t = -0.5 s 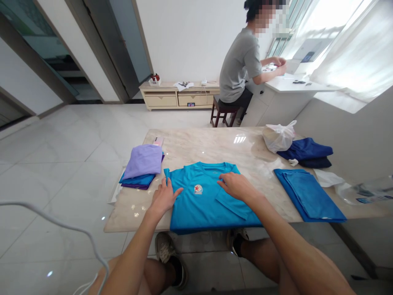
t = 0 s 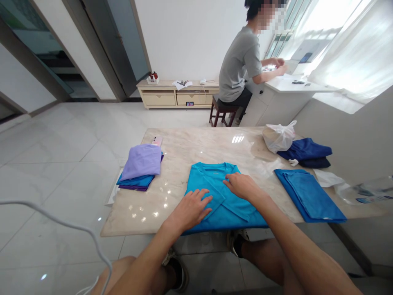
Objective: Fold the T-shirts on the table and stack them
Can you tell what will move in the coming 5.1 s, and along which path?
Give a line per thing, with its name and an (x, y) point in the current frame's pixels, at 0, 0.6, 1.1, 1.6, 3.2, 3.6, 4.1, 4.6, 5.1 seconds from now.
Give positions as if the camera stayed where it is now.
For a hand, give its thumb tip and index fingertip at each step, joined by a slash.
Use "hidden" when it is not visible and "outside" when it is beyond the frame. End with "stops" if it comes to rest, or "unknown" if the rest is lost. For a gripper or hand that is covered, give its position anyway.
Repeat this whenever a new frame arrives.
left hand: (211, 209)/(213, 198) (207, 206)/(209, 193) (208, 210)/(210, 193) (208, 210)/(210, 193) (208, 211)/(210, 194) (208, 211)/(210, 193) (207, 211)/(210, 193) (208, 211)/(210, 194) (210, 191)/(207, 178)
right hand: (225, 181)/(228, 183) (229, 184)/(231, 185) (232, 185)/(233, 185) (230, 187)/(232, 186) (230, 191)/(231, 190) (230, 192)/(231, 190) (233, 193)/(232, 192) (233, 193)/(233, 191) (230, 193)/(228, 180)

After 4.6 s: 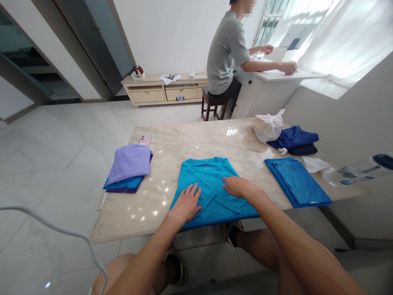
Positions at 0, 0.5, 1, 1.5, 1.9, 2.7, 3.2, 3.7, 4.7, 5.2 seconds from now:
turquoise printed T-shirt: (210, 193) (210, 193) (205, 186) (205, 198) (204, 196) (205, 198) (203, 189) (199, 157) (200, 170) (198, 168)
left hand: (200, 207)/(201, 189) (202, 187)/(198, 174) (195, 173)/(192, 161) (191, 191)/(190, 182) (176, 173)/(171, 171) (187, 179)/(179, 177) (183, 159)/(174, 158) (174, 126)/(170, 127) (179, 193)/(177, 195) (178, 176)/(175, 180)
right hand: (224, 187)/(224, 185) (222, 187)/(219, 174) (212, 173)/(212, 162) (218, 189)/(214, 180) (223, 169)/(223, 164) (216, 173)/(219, 168) (210, 154)/(215, 152) (215, 122)/(217, 123) (228, 190)/(229, 190) (220, 169)/(223, 175)

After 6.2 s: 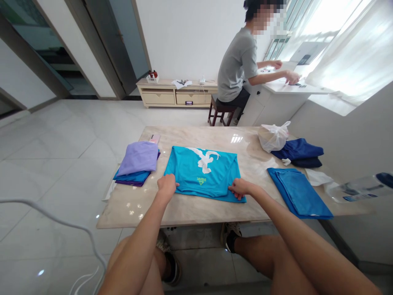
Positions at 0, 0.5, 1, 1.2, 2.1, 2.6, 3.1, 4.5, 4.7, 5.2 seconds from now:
turquoise printed T-shirt: (203, 173) (200, 183) (202, 182) (201, 183) (204, 185) (204, 186) (201, 186) (191, 184) (190, 184) (187, 184)
left hand: (177, 183)/(173, 182) (219, 210)/(215, 205) (223, 222)/(227, 212) (225, 219)/(229, 213) (231, 213)/(226, 206) (226, 210)/(225, 209) (226, 206)/(225, 200) (194, 189)/(192, 193) (184, 185)/(182, 189) (169, 187)/(166, 185)
right hand: (226, 190)/(232, 196) (229, 185)/(233, 192) (241, 172)/(247, 177) (239, 173)/(245, 179) (242, 169)/(244, 176) (243, 174)/(244, 179) (238, 167)/(240, 171) (206, 156)/(206, 160) (199, 151)/(197, 157) (202, 173)/(202, 173)

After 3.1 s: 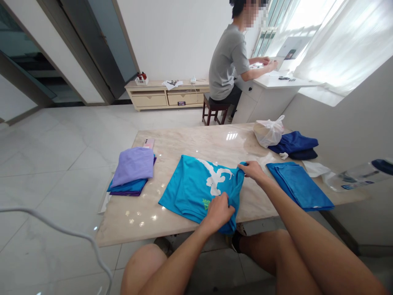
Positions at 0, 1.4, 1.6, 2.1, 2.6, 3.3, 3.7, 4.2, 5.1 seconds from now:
turquoise printed T-shirt: (203, 189) (195, 188) (193, 188) (190, 188) (192, 189) (198, 188) (197, 190) stops
left hand: (229, 207)/(228, 201) (196, 193)/(193, 197) (185, 190)/(183, 194) (169, 193)/(166, 191) (170, 191)/(169, 192) (193, 192)/(194, 193) (189, 187)/(190, 190) (182, 179)/(184, 182) (204, 171)/(205, 173)
right hand: (238, 166)/(240, 169) (205, 157)/(205, 161) (197, 153)/(196, 158) (203, 175)/(203, 175) (198, 194)/(198, 190) (207, 188)/(206, 186) (203, 196)/(204, 192) (200, 195)/(201, 191) (209, 177)/(207, 181)

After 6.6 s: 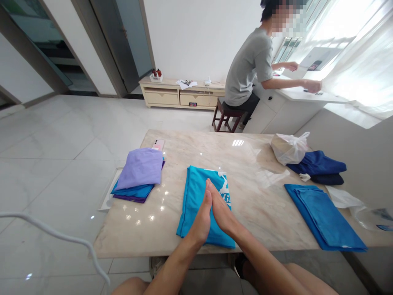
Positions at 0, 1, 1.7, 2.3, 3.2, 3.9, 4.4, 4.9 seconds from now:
left hand: (207, 189)/(213, 181) (204, 182)/(213, 182) (204, 181)/(210, 181) (205, 183)/(209, 179) stops

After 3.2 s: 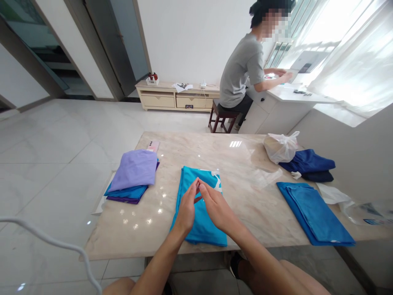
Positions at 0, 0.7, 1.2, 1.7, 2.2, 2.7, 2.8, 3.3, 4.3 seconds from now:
right hand: (199, 183)/(190, 180) (196, 186)/(191, 181) (196, 186)/(190, 181) (196, 187)/(191, 180) (194, 186)/(189, 180) (191, 187)/(187, 179) (191, 187)/(187, 179) (196, 182)/(186, 188) (191, 185)/(185, 181)

